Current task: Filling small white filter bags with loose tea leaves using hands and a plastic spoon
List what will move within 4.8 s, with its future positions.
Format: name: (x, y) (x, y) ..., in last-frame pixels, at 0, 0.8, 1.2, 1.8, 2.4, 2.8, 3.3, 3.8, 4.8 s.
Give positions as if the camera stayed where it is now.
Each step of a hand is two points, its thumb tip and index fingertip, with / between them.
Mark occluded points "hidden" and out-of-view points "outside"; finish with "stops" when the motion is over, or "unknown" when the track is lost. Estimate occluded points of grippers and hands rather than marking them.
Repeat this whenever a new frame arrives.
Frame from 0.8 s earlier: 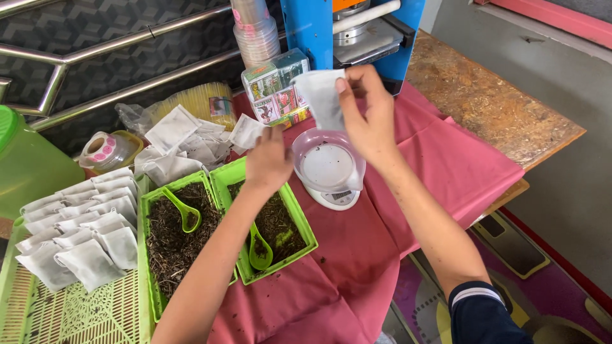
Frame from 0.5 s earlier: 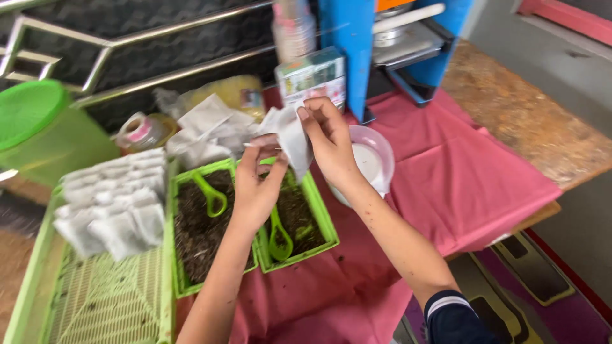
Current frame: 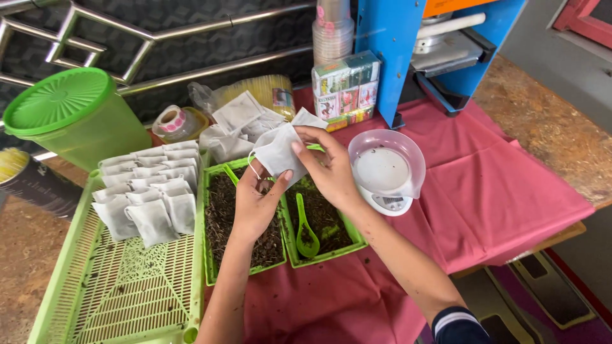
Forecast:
left hand: (293, 169)/(285, 154) (273, 180)/(269, 173) (269, 177)/(265, 175) (267, 176)/(262, 173) (271, 176)/(269, 173) (274, 178)/(266, 178) (272, 178)/(266, 181) (268, 179)/(243, 151) (281, 187)/(246, 149)
right hand: (292, 145)/(294, 125) (285, 180)/(287, 176) (286, 179)/(288, 175) (286, 178)/(285, 176) (284, 179)/(285, 181) (284, 177)/(286, 182) (285, 176)/(283, 176) (290, 175)/(287, 168) (284, 177)/(282, 168)

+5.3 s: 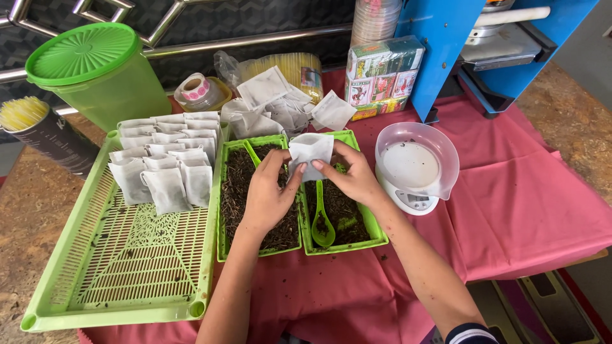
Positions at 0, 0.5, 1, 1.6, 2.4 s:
white filter bag with tea leaves: (311, 156) (296, 143) (298, 140) (297, 141) (293, 144)
left hand: (303, 165)/(298, 161) (306, 167)/(296, 160) (293, 164)/(281, 141) (301, 164)/(293, 131) (306, 171)/(283, 138)
right hand: (313, 163)/(312, 153) (316, 169)/(315, 154) (316, 163)/(319, 138) (319, 160)/(317, 145) (312, 169)/(310, 151)

